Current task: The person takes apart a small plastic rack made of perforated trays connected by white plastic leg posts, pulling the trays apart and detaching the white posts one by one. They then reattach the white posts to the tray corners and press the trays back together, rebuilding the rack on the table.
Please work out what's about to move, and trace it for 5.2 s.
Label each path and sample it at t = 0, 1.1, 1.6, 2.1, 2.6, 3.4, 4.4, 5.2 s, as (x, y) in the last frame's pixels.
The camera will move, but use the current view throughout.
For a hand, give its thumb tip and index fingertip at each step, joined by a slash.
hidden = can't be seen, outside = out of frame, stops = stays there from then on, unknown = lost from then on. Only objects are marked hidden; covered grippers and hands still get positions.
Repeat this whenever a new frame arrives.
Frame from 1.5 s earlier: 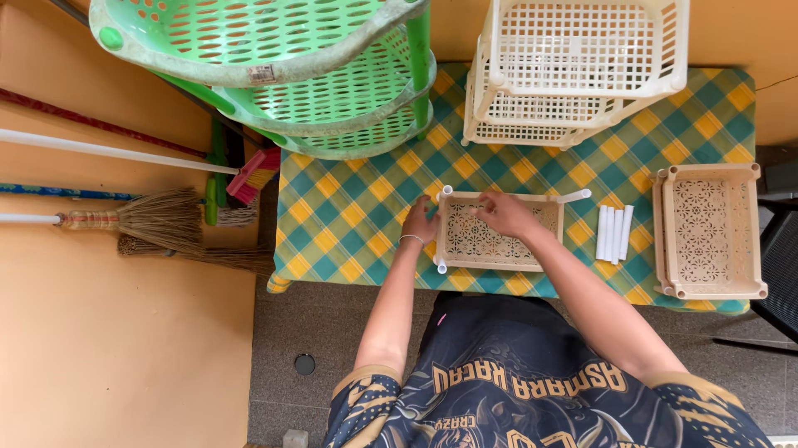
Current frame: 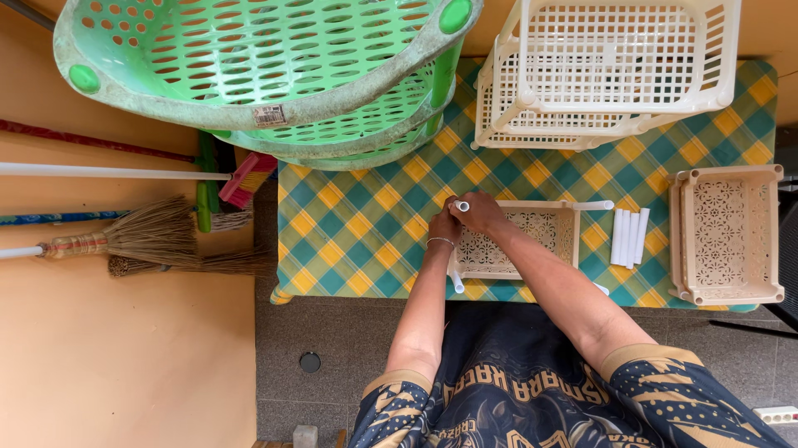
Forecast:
beige perforated tray: (515, 240) (518, 240) (520, 241) (519, 240) (504, 239) (484, 241) stops
white plastic post: (463, 207) (467, 206) (472, 210) (486, 195) (636, 234) (627, 228) hidden (634, 229)
left hand: (460, 210)/(459, 194) (461, 211)/(462, 192) (465, 208)/(464, 191) (465, 205)/(461, 188) (453, 196)/(437, 180) (520, 221)/(509, 215) (515, 234)/(509, 226) (551, 215)/(545, 194)
right hand: (447, 205)/(457, 215) (454, 210)/(460, 217) (461, 214)/(464, 215) (465, 187)/(469, 202) (644, 213)/(630, 218) (615, 227)/(623, 221) (577, 219)/(597, 193) (548, 204)/(545, 201)

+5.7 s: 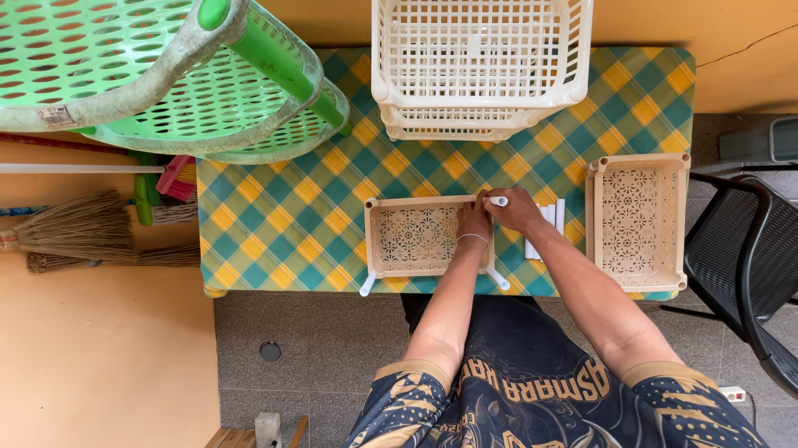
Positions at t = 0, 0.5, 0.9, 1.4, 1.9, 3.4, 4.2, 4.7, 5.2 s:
beige perforated tray: (429, 235) (430, 235) (433, 234) (440, 236) (440, 236) (419, 233) (422, 230) (429, 224) (424, 203)
white plastic post: (497, 200) (499, 199) (501, 199) hidden hidden (560, 220) (563, 216) (564, 228) (564, 228)
white plastic post: (499, 279) (499, 279) (499, 279) (499, 279) (499, 279) (499, 279) (499, 279) (499, 279) (488, 262)
left hand: (492, 204)/(488, 186) (493, 205)/(489, 185) (503, 211)/(490, 179) (510, 217)/(499, 187) (511, 215)/(501, 185) (482, 217)/(476, 184) (477, 216)/(465, 183) (462, 267)/(470, 237) (440, 241)/(446, 231)
right hand: (480, 198)/(481, 195) (477, 201)/(487, 197) (491, 183)/(501, 207) (487, 203)/(507, 211) (503, 217)/(500, 207) (543, 226)/(554, 220) (535, 227)/(552, 205) (513, 262)/(495, 248) (484, 248)/(483, 241)

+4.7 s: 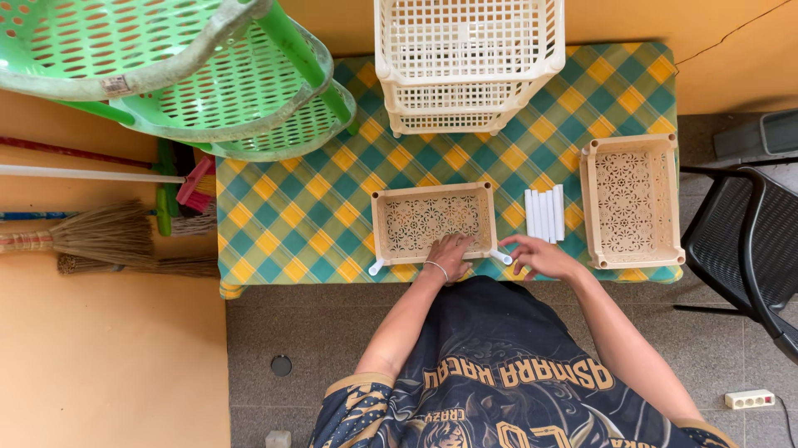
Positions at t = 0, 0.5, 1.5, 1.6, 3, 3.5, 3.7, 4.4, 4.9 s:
beige perforated tray: (434, 223) (428, 203) (437, 202) (438, 202) (442, 204) (444, 204) (442, 204) (430, 204) (420, 206)
white plastic post: (501, 256) (490, 243) (492, 232) (492, 233) hidden hidden hidden (554, 239) (547, 227)
left hand: (468, 265)/(474, 235) (445, 241)/(451, 231) (497, 236)/(512, 220) (498, 237)/(513, 221) (497, 237)/(507, 227) (497, 240)/(508, 233) (493, 240)/(502, 236) (487, 244)/(485, 219) (475, 247)/(474, 230)
right hand: (516, 254)/(498, 242) (487, 241)/(487, 236) (494, 230)/(514, 251) (494, 231)/(515, 237) (501, 241)/(504, 240) (505, 245)/(508, 242) (505, 243)/(507, 239) (547, 236)/(554, 237) (536, 228)/(554, 226)

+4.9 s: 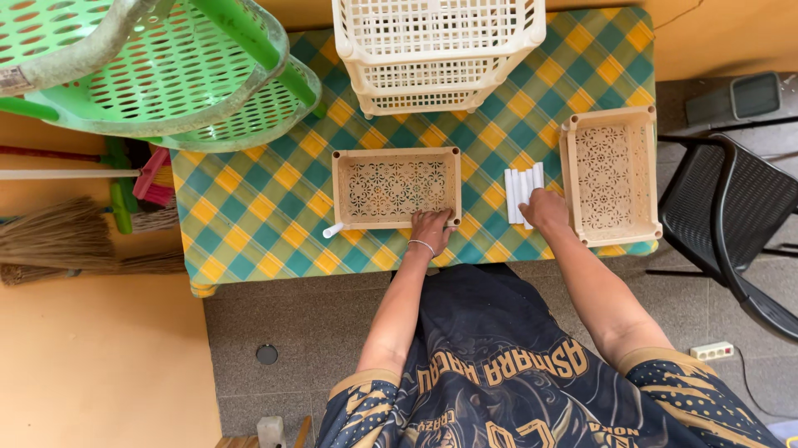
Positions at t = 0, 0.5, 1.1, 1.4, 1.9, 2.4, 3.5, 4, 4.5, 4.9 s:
beige perforated tray: (397, 188) (397, 191) (404, 185) (411, 182) (422, 181) (420, 177) (417, 177) (412, 176) (406, 179) (399, 180)
white plastic post: (333, 230) (333, 230) (333, 230) (328, 234) (341, 232) (345, 234) (342, 237) (360, 232) (494, 207) (536, 202)
left hand: (454, 226)/(453, 209) (449, 231)/(449, 213) (355, 233)/(341, 233) (376, 216)/(348, 200) (382, 220)/(375, 203) (383, 222)/(375, 207) (377, 221)/(375, 202) (375, 209)/(364, 205) (366, 204)/(355, 206) (358, 210)/(349, 214)
right hand: (515, 204)/(532, 202) (508, 201)/(527, 198) (428, 184)/(432, 181) (352, 235)/(347, 209) (340, 228)/(357, 231) (348, 237)/(368, 234) (346, 241)/(361, 236) (388, 228)/(364, 229) (489, 206)/(505, 181) (528, 197)/(539, 186)

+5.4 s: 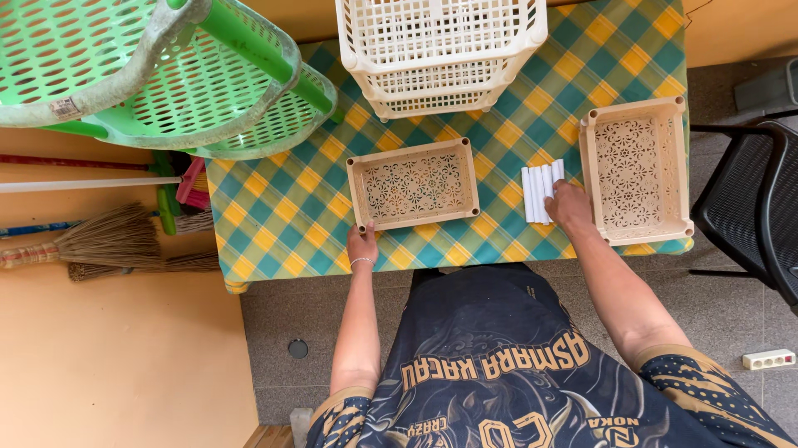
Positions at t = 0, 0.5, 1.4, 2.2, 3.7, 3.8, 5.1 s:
beige perforated tray: (413, 185) (414, 185) (424, 201) (597, 183) (654, 173) (655, 172) (665, 170)
left hand: (373, 216)/(365, 220) (374, 216)/(366, 220) (374, 210)/(370, 213) (525, 155)/(492, 111) (573, 172)/(554, 148) (577, 175)/(560, 151) (361, 152)/(363, 153)
right hand: (542, 196)/(552, 183) (540, 194)/(547, 184) (470, 184)/(488, 170) (616, 221)/(621, 215) (643, 232)/(633, 236) (641, 231)/(630, 237) (579, 118)/(575, 138)

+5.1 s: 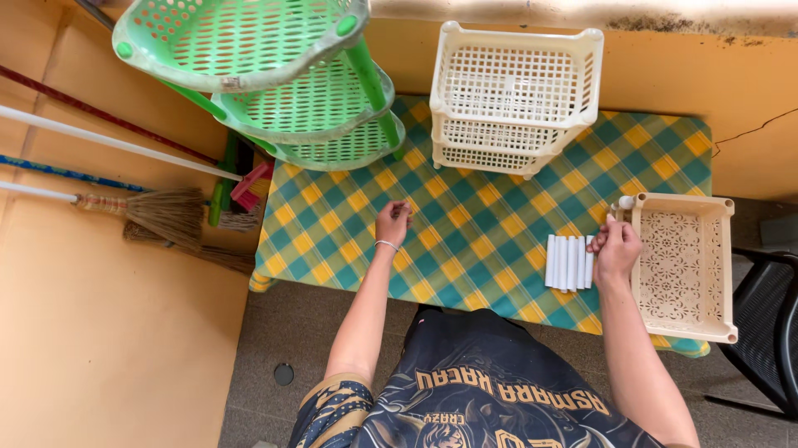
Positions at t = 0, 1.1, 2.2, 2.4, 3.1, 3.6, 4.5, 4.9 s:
white tiered basket rack: (514, 97) (522, 98) (485, 211) (485, 215) (492, 214) (506, 216) stops
left hand: (412, 194)/(412, 195) (444, 110)/(456, 108) (394, 238)/(413, 226) (394, 243)/(413, 228) (417, 188)/(413, 166) (433, 157)/(451, 152) (438, 147)/(458, 171) (416, 159)/(437, 158)
right hand: (612, 210)/(606, 226) (601, 117)/(591, 115) (556, 261)/(550, 248) (557, 263)/(552, 250) (494, 186)/(498, 174) (421, 160)/(440, 157) (422, 149)/(435, 161) (419, 155)/(431, 156)

